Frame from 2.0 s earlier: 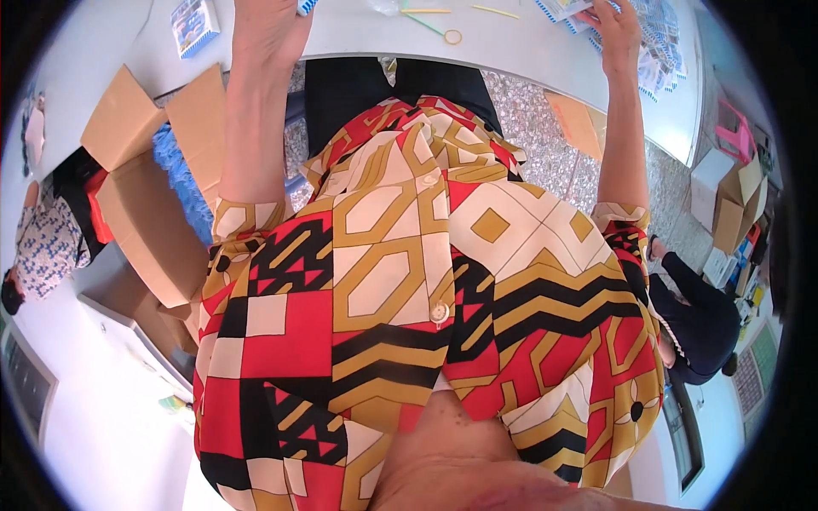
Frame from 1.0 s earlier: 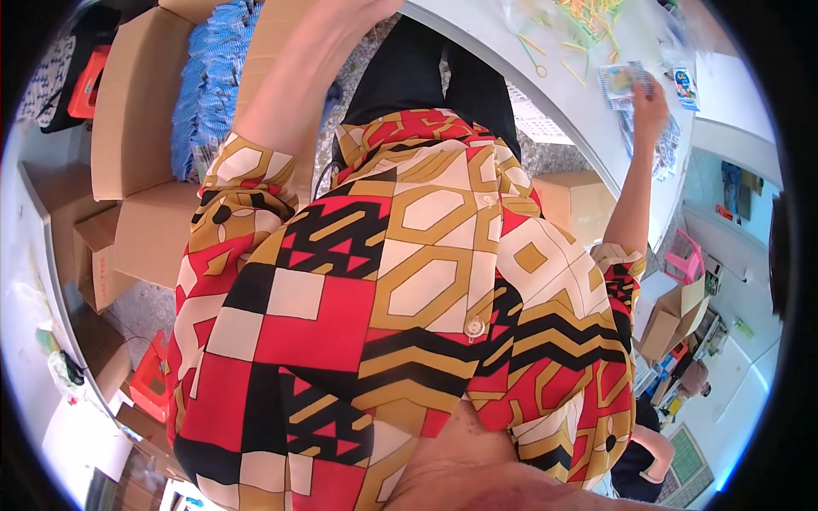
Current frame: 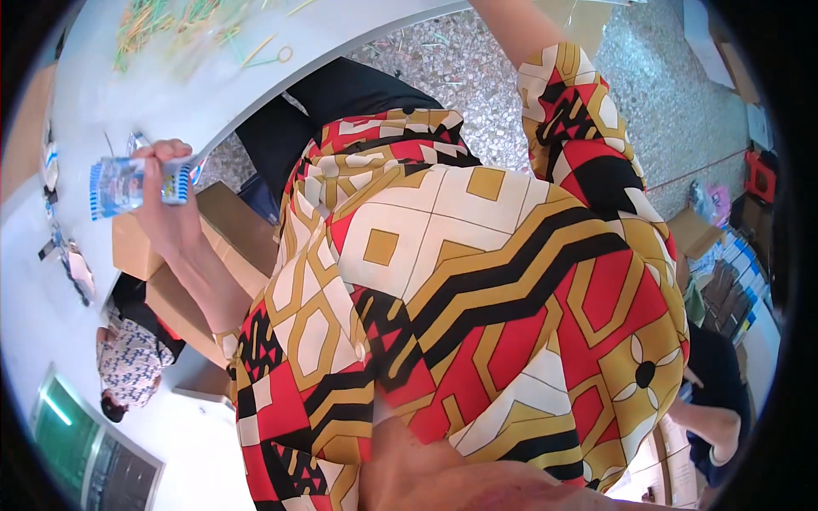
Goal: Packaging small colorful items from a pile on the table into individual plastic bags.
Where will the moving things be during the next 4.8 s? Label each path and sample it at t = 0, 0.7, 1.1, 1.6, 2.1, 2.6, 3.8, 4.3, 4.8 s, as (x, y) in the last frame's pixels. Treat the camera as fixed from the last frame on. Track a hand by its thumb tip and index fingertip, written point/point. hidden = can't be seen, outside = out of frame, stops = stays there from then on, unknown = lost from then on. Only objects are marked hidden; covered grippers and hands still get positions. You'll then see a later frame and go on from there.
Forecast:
stack of blue-edged plastic bags: (134, 185) (180, 150) (197, 132) (183, 139) (148, 157) (144, 154) (180, 98) (175, 105) (186, 85)
left hand: (147, 168)/(146, 155) (202, 140)/(213, 115) (225, 130)/(230, 115) (197, 139)/(219, 123) (158, 158)/(174, 139) (158, 171)/(168, 160) (156, 70)/(159, 63) (194, 96)/(188, 85) (217, 73)/(207, 63)
right hand: outside outside outside outside outside (154, 135)/(152, 121) (146, 70)/(162, 53) (181, 65)/(187, 56) (205, 52)/(214, 44)

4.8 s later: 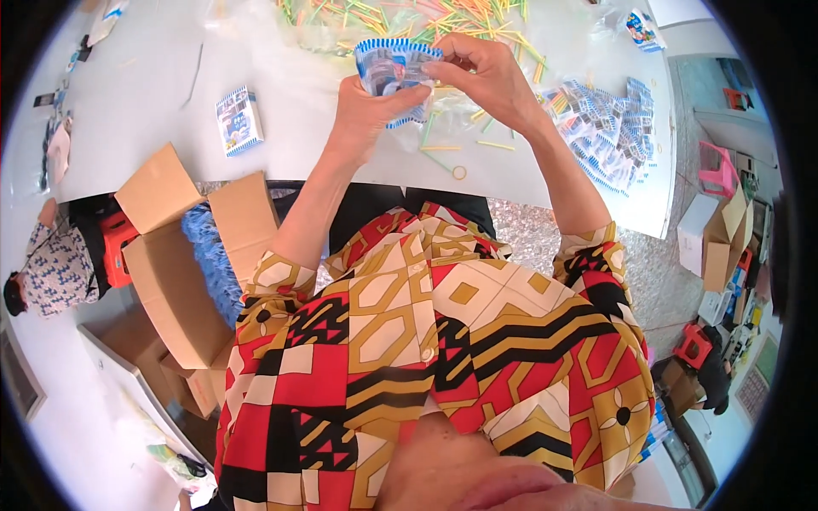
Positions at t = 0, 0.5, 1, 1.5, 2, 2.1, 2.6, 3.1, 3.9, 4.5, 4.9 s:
stack of blue-edged plastic bags: (390, 74) (368, 64) (379, 69) (396, 104) (384, 94) (385, 91) (379, 85) (372, 83) (377, 74) (400, 68) (404, 64)
blue-edged plastic bag: (412, 77) (396, 69) (408, 77) (424, 111) (411, 95) (417, 90) (419, 86) (412, 83) (417, 76) (439, 69) (441, 68)
bunch of colorful sticks: hidden hidden hidden hidden hidden hidden hidden (445, 11) (483, 18) (459, 39) (473, 35)
left hand: (422, 91)/(415, 75) (407, 83)/(395, 66) (419, 91)/(409, 72) (432, 123)/(426, 110) (414, 111)/(406, 94) (424, 110)/(417, 91) (419, 105)/(409, 83) (416, 110)/(399, 78) (420, 100)/(409, 76) (438, 90)/(429, 71) (441, 87)/(434, 68)
right hand: (430, 71)/(433, 70) (438, 65)/(435, 35) (435, 70)/(436, 58) (446, 114)/(440, 99) (438, 108)/(432, 100) (439, 93)/(436, 86) (454, 28)/(442, 14) (449, 34)/(449, 24) (479, 19)/(494, 27) (469, 42)/(466, 29) (477, 61)/(477, 55)

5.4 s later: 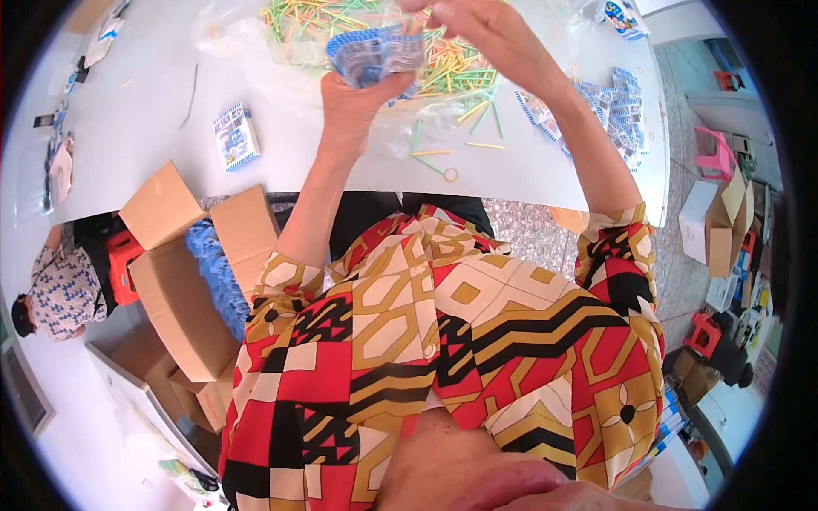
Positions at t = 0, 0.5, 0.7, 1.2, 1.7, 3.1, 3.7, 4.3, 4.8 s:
stack of blue-edged plastic bags: (362, 59) (350, 65) (345, 68) (357, 65) (365, 66) (376, 65) (393, 68) (419, 82) (399, 83)
blue-edged plastic bag: (403, 56) (390, 62) (385, 65) (396, 62) (405, 62) (565, 129) (549, 96) (562, 103) (562, 103)
bunch of colorful sticks: (412, 28) (396, 35) (391, 38) (403, 37) (409, 43) hidden (551, 95) hidden hidden
pink stick: hidden hidden (411, 45) (423, 14) (412, 27) hidden hidden hidden hidden
right hand: (435, 13)/(418, 2) (425, 52)/(411, 38) (424, 60)/(413, 51) outside (427, 12)/(423, 8) (565, 46)/(564, 45) (579, 95)/(584, 89) (457, 80)/(459, 79) (448, 79)/(451, 74)

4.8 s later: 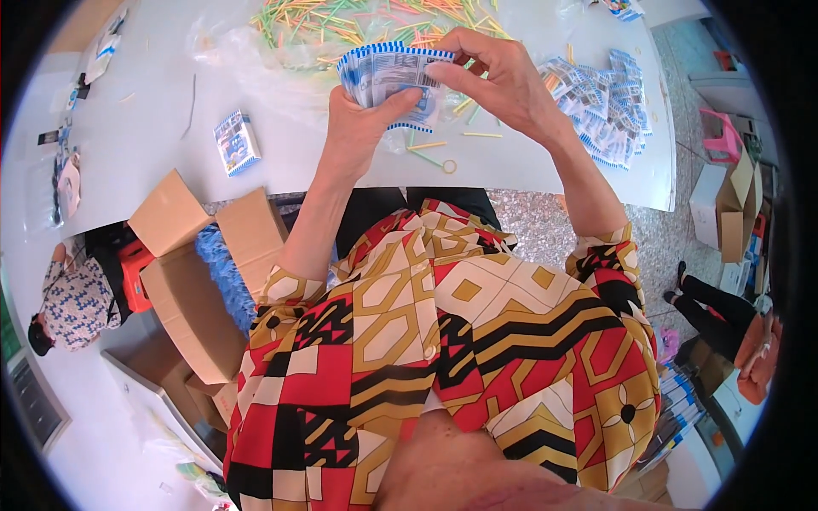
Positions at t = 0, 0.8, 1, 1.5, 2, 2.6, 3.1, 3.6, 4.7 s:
stack of blue-edged plastic bags: (386, 80) (387, 79) (368, 73) (366, 88) (398, 79) (349, 64) (345, 45) (366, 53) (356, 93)
blue-edged plastic bag: (422, 84) hidden hidden hidden hidden hidden hidden (407, 52) (387, 89)
left hand: (415, 93)/(413, 71) (396, 90)/(386, 60) (398, 84)/(383, 54) (385, 101)/(366, 72) (416, 84)/(405, 54) (368, 64)/(354, 42) (380, 56)/(351, 28) (407, 68)/(394, 40) (396, 102)/(388, 85)
right hand: (434, 72)/(438, 67) (433, 84)/(438, 70) (434, 69)/(436, 51) outside unknown

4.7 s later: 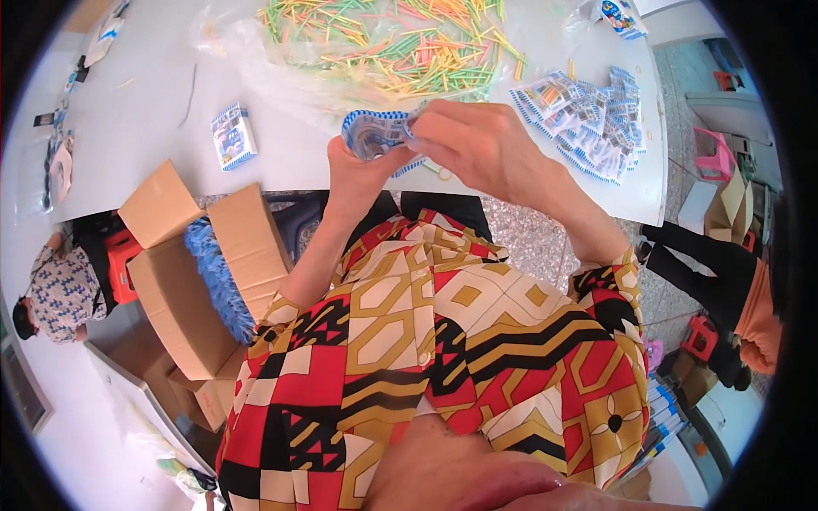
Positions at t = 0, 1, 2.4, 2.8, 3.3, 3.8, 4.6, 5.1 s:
stack of blue-edged plastic bags: (374, 134) (332, 135) (339, 127) (336, 114) (386, 82) (417, 77) (419, 71) (412, 70)
blue-edged plastic bag: (404, 135) (372, 122) (397, 120) (402, 106) (440, 88) (464, 88) (465, 82) (467, 79)
bunch of colorful sticks: hidden (405, 48) (481, 14) (499, 14) (505, 25) (497, 36) (484, 41) (457, 53)
left hand: (410, 146)/(403, 128) (377, 144)/(359, 118) (386, 139)/(365, 109) (390, 127)/(371, 93) (428, 101)/(416, 77) (453, 95)/(445, 78) (451, 91)/(446, 75) (452, 92)/(443, 66)
right hand: (426, 145)/(426, 131) (435, 61)/(415, 47) (473, 19)/(482, 23) (496, 11)/(503, 17) (509, 16)/(510, 24) (488, 45)/(491, 52) (475, 51)/(475, 41) (487, 54)/(475, 46)

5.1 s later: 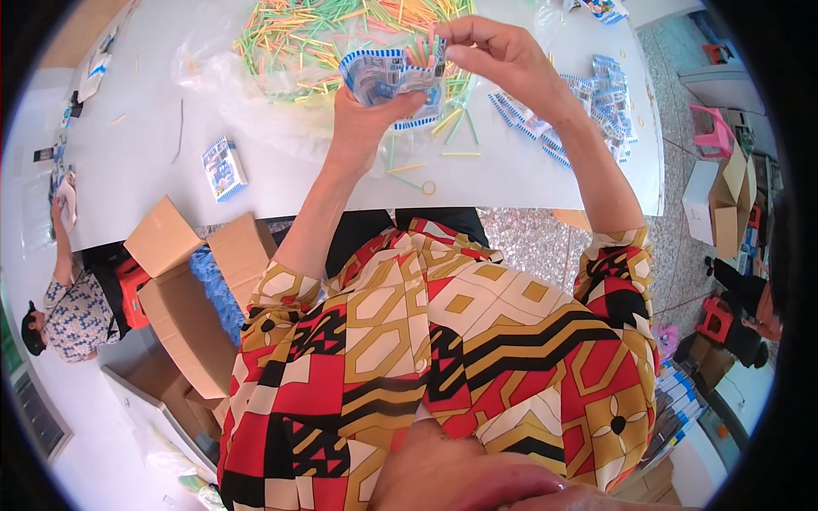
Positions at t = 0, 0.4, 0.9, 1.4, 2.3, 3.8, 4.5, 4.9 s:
stack of blue-edged plastic bags: (380, 79) (358, 80) (370, 87) (393, 93) (369, 103) (318, 140) (320, 138) (315, 131)
blue-edged plastic bag: (423, 80) (494, 63) (532, 89) (523, 93) stops
blue-edged plastic bag: hidden hidden hidden hidden (414, 103) (363, 129) (365, 131) (361, 125)
bunch of colorful sticks: (422, 56) (471, 70) (522, 93) hidden hidden hidden hidden hidden
bunch of yellow and orange sticks: hidden hidden hidden hidden hidden outside (460, 3) (451, 12)
left hand: (422, 96)/(410, 71) (393, 86)/(391, 82) (399, 89)/(398, 86) (422, 104)/(420, 93) (407, 119)/(400, 97) (361, 145)/(345, 124) (366, 147)/(348, 122) (364, 138)/(345, 115)
right hand: (449, 52)/(437, 46) (521, 47)/(516, 45) (547, 86)/(542, 78) (457, 87)/(457, 73) (433, 95)/(424, 72) (451, 1)/outside (451, 6)/(462, 10) (444, 12)/(449, 12)

